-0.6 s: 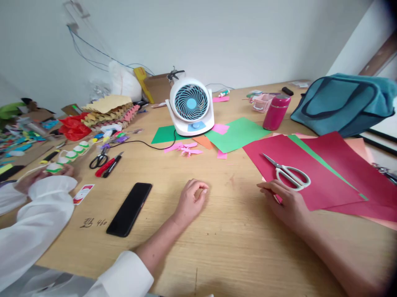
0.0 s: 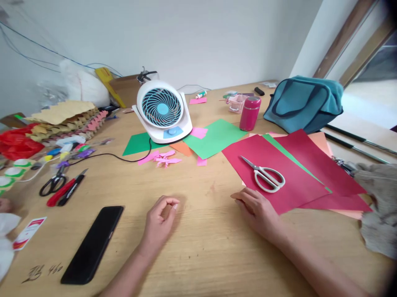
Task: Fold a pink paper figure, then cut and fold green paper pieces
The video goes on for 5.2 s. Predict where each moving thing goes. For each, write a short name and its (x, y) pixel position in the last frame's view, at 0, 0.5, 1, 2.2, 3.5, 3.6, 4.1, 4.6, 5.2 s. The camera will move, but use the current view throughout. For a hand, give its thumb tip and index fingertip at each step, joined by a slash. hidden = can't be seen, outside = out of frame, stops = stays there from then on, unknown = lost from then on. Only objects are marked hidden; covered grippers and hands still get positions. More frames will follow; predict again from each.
light green paper sheet: (215, 138) (216, 137) (221, 135) (208, 221) (215, 213) (215, 211) (221, 219) (216, 199) (208, 199)
left hand: (174, 206)/(178, 205) (177, 209)/(180, 211) (177, 208)/(180, 210) (181, 216)/(186, 210) (180, 224)/(191, 213) (180, 224)/(192, 214) (186, 234)/(196, 231) (180, 219)/(184, 218) (175, 209)/(177, 209)
right hand: (239, 201)/(231, 201) (203, 157)/(202, 154) (220, 147)/(219, 148) (252, 260)/(246, 258) (243, 186)/(243, 186) (242, 186)/(241, 185) (237, 192)/(233, 191) (236, 202)/(233, 191) (237, 207)/(230, 202)

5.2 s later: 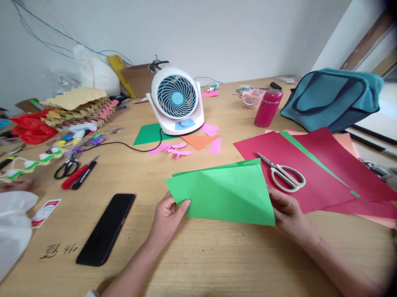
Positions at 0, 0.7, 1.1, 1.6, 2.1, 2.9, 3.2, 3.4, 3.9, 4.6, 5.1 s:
light green paper sheet: (223, 193) (224, 200) (224, 200) (226, 203) (225, 204) (228, 204) (228, 204) (228, 204) (228, 205) (224, 203) (224, 204)
left hand: (190, 200)/(191, 200) (194, 203)/(195, 203) (188, 200)/(185, 209) (189, 203)/(184, 208) (189, 202)/(184, 206) (191, 202)/(188, 205) (189, 200)/(185, 210) stops
right hand: (257, 203)/(248, 197) (254, 193)/(247, 185) (254, 196)/(251, 190) (255, 196)/(262, 195) (256, 192)/(264, 194) (258, 192)/(264, 191) (257, 194)/(263, 192) (256, 193)/(262, 193) (255, 192)/(261, 193) (256, 190)/(261, 197) (256, 190)/(262, 197)

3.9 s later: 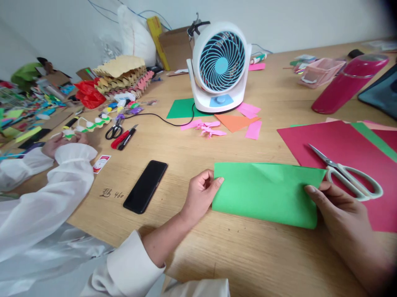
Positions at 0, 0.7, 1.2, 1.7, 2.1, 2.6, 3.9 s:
light green paper sheet: (265, 194) (261, 190) (260, 191) (261, 194) (261, 195) (259, 200) (260, 205)
left hand: (223, 179)/(216, 187) (223, 178)/(217, 185) (223, 178)/(216, 186) (223, 178)/(212, 188) (223, 178)/(212, 187) (221, 182)/(213, 189) (254, 212)/(256, 200)

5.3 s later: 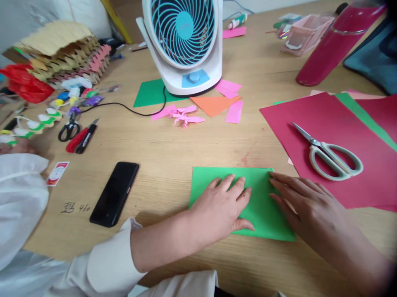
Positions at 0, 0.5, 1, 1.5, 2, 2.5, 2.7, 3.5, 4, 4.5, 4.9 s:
light green paper sheet: (251, 203) (252, 204) (246, 204) (245, 207) (243, 206) (239, 202) (238, 201) (238, 196) (235, 196) (237, 201) (240, 205)
left hand: (255, 228)/(250, 191) (255, 227)/(250, 191) (235, 195)/(249, 191) (236, 201)/(248, 192) (253, 257)/(246, 198) (245, 282)/(236, 216) (236, 288)/(224, 221) (248, 263)/(257, 208) (282, 295)/(296, 232) outside/(278, 231) (211, 295)/(213, 228)
right hand: (273, 196)/(269, 182) (273, 197)/(269, 184) (271, 194)/(261, 186) (259, 189)/(240, 181) (253, 194)/(238, 183) (253, 194)/(239, 183) (253, 194)/(239, 184) (264, 187)/(242, 184) stops

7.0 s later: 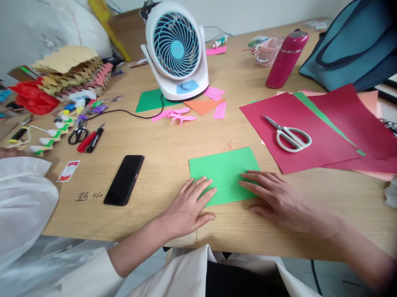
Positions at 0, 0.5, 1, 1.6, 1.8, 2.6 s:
light green paper sheet: (225, 176) (225, 173) (244, 122) (236, 141) (231, 143) (235, 153)
left hand: (214, 216)/(215, 191) (210, 198)/(218, 192) (171, 128)/(182, 129) (216, 133)/(218, 132) (220, 140)/(219, 135) (228, 148)/(225, 142)
right hand: (252, 205)/(238, 185) (255, 196)/(243, 188) (283, 126)/(272, 134) (260, 141)/(255, 148) (256, 145)/(249, 150) (287, 136)/(284, 132)

